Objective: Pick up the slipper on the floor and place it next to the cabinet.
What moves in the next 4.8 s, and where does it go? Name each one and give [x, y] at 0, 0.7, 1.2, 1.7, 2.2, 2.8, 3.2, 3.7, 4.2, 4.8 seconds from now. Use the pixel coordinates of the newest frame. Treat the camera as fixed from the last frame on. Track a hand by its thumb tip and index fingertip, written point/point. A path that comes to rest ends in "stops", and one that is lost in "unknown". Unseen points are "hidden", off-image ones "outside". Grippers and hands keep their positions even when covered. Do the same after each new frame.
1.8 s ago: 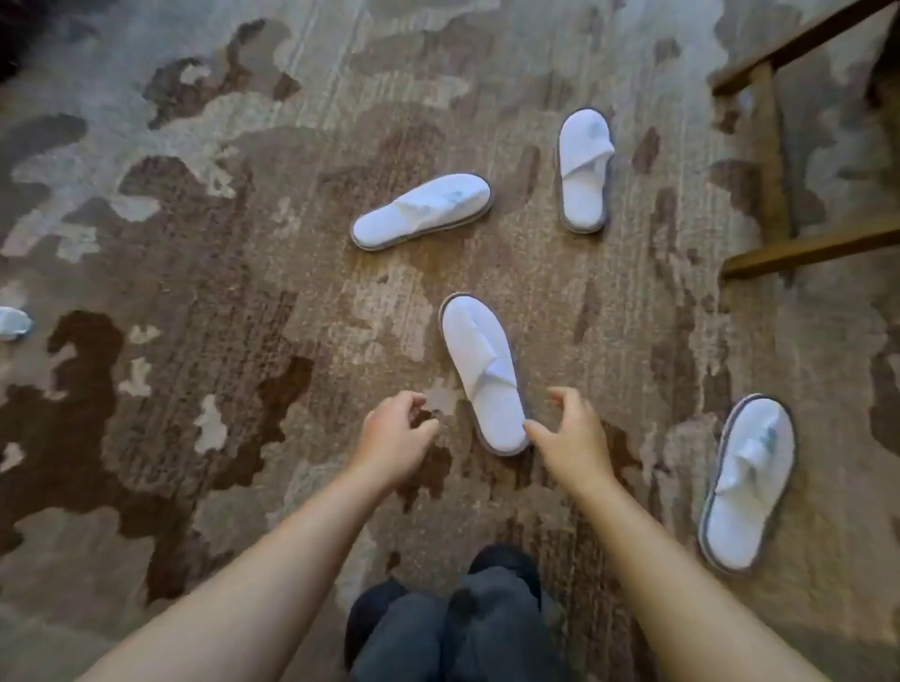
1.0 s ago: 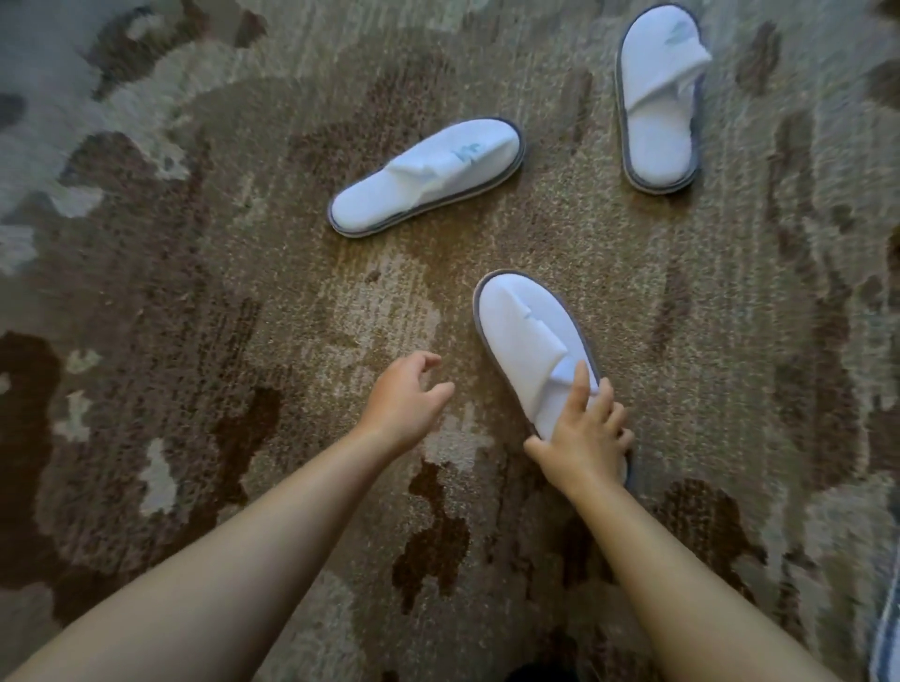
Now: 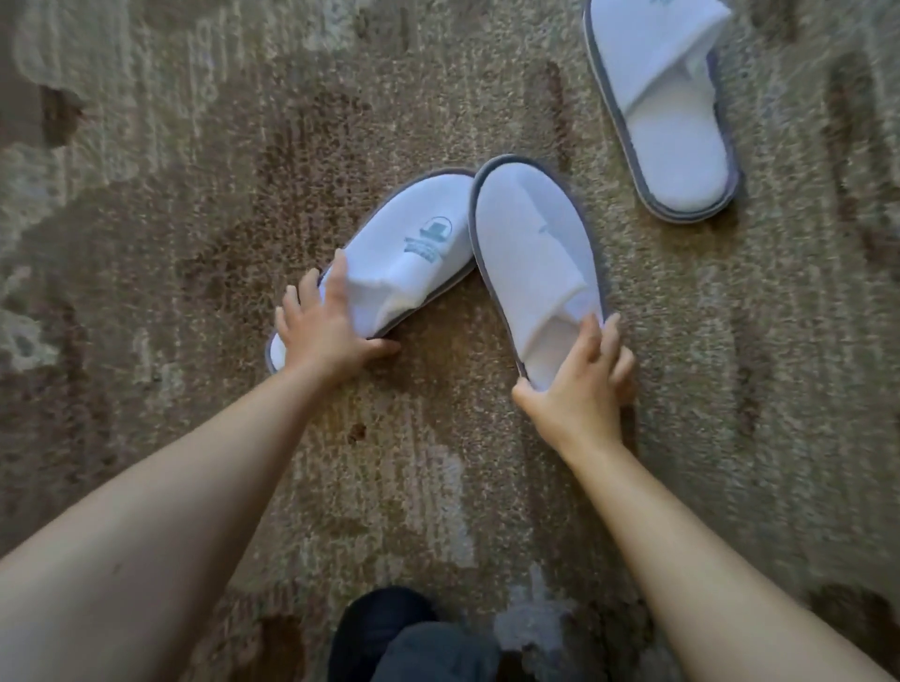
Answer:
white slipper with gray trim: [548, 298] hidden hidden hidden hidden hidden hidden hidden hidden outside
white slipper with green logo: [382, 274] hidden hidden hidden hidden hidden hidden hidden hidden outside

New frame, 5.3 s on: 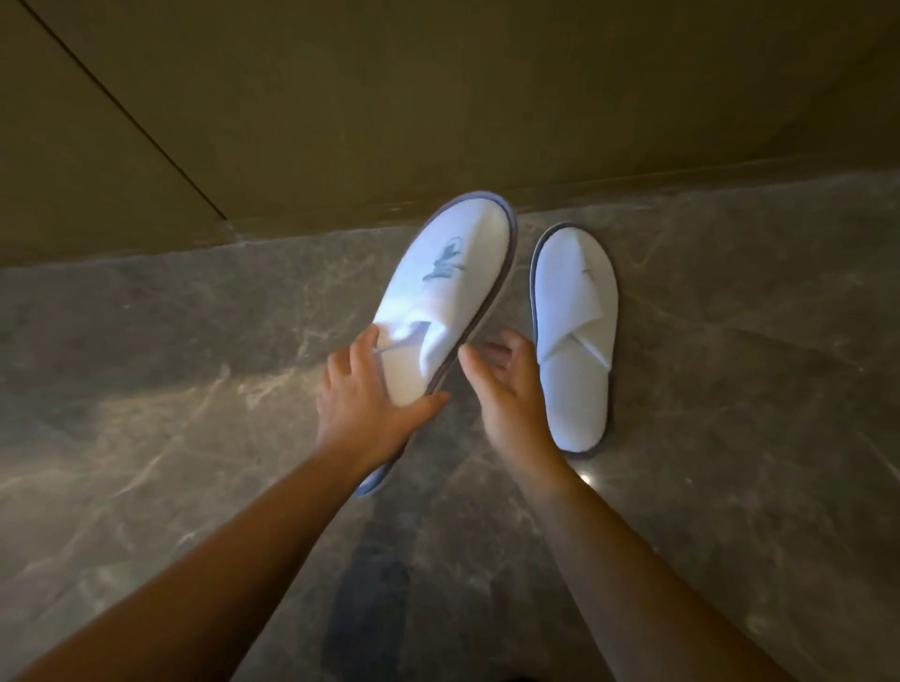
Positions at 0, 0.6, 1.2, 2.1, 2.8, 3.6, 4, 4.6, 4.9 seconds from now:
white slipper with gray trim: [575, 339] [575, 339] [575, 339] [575, 339] [575, 339] [565, 340] [481, 339] [354, 354] [353, 347]
white slipper with green logo: [430, 332] [340, 386] [321, 370] [272, 355] [247, 361] [243, 346] stops
left hand: [440, 393]/[372, 321] [300, 420]/[240, 340] [269, 443]/[233, 366] [260, 427]/[230, 359] [246, 437]/[231, 360] [310, 440]/[297, 370] stops
right hand: [457, 353]/[484, 327] [352, 357]/[376, 336] [294, 458]/[351, 383] [266, 445]/[323, 371] [253, 453]/[286, 378] [506, 411]/[548, 375] [455, 436]/[480, 404] [353, 441]/[408, 378] [349, 427]/[407, 368]

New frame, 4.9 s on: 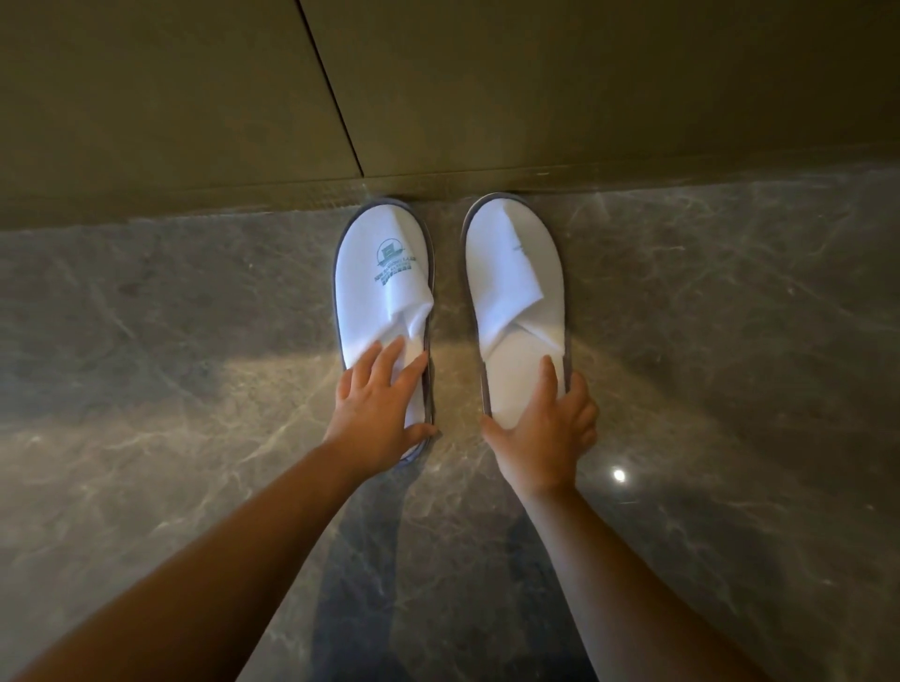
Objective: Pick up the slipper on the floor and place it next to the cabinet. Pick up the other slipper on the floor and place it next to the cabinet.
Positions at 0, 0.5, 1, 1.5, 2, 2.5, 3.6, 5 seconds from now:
white slipper with gray trim: [520, 326] [526, 324] [512, 264] stops
left hand: [438, 421]/[424, 345] [438, 421]/[424, 345] [367, 427]/[350, 352] unknown
right hand: [479, 412]/[545, 353] [488, 410]/[555, 353] [505, 399]/[507, 358] unknown

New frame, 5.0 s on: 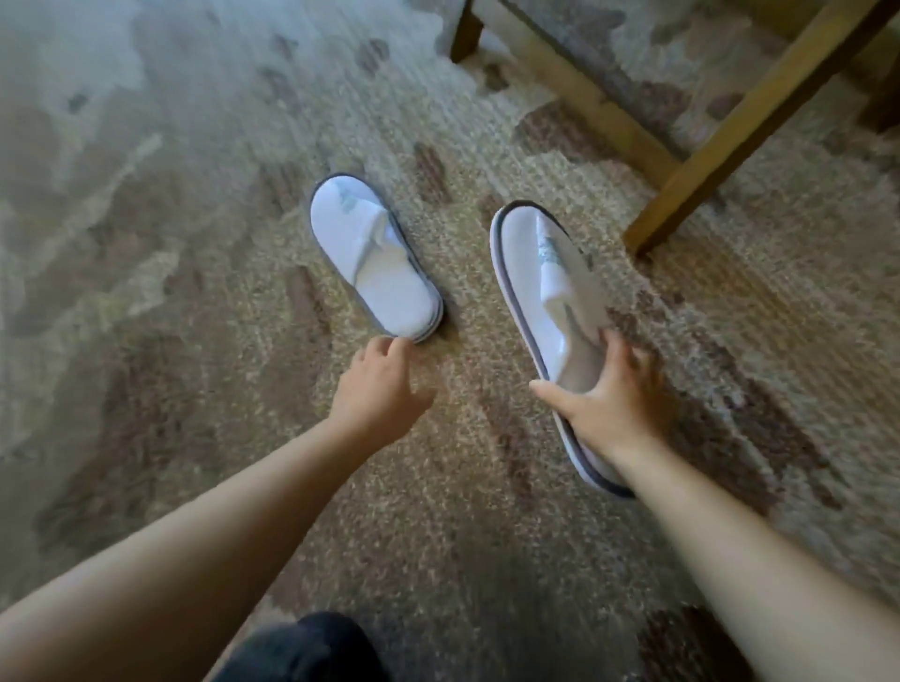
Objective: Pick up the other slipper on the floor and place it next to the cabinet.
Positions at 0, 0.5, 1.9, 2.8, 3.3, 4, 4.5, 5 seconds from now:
white slipper with creased top: [562, 345] [525, 326] hidden hidden hidden hidden hidden hidden
left hand: [433, 386]/[407, 332] [453, 329]/[443, 288] unknown
right hand: [526, 385]/[596, 328] [487, 355]/[554, 314] unknown

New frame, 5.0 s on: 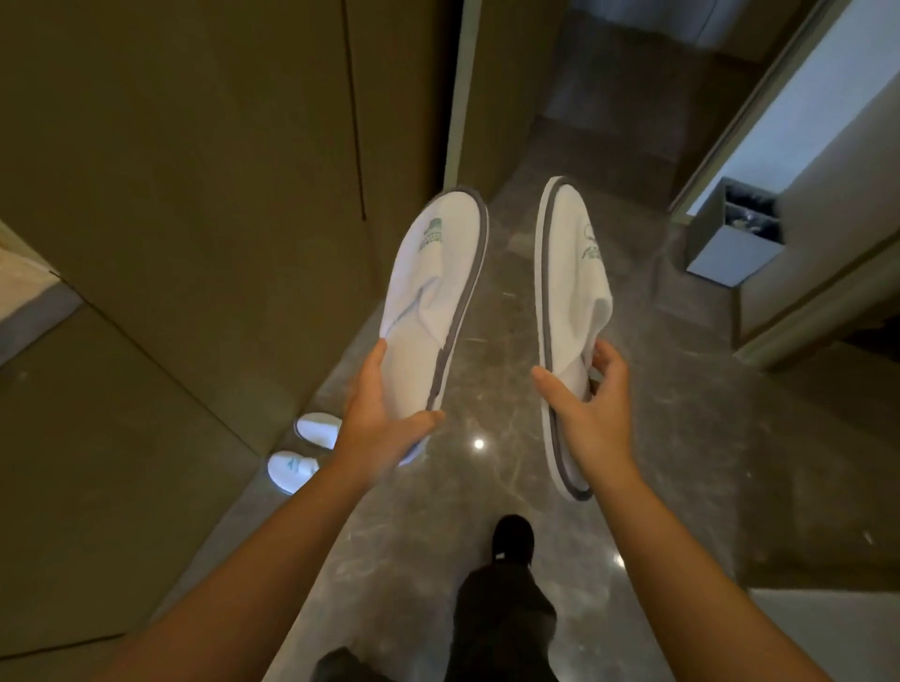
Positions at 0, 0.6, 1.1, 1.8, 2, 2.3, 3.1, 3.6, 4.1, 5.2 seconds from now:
white slipper with green logo: [427, 321] [364, 270] [364, 291] [380, 374] [382, 376] [378, 377] [367, 396] stops
white slipper with creased top: [572, 337] [444, 225] [421, 255] [411, 344] stops
left hand: [437, 412]/[387, 337] [406, 297]/[352, 292] [406, 302]/[359, 314] [407, 382]/[379, 386] [406, 391]/[376, 390] [406, 390]/[375, 389] [377, 429]/[350, 427] [379, 439]/[353, 432] [380, 437]/[353, 430] [400, 404]/[380, 393]
right hand: [533, 367]/[588, 329] [438, 243]/[447, 219] [419, 269]/[423, 261] [407, 358]/[415, 341] [406, 359]/[414, 341] [393, 365]/[394, 350] [381, 414]/[375, 387] [381, 427]/[373, 397] [382, 425]/[375, 394] [418, 375]/[422, 350]

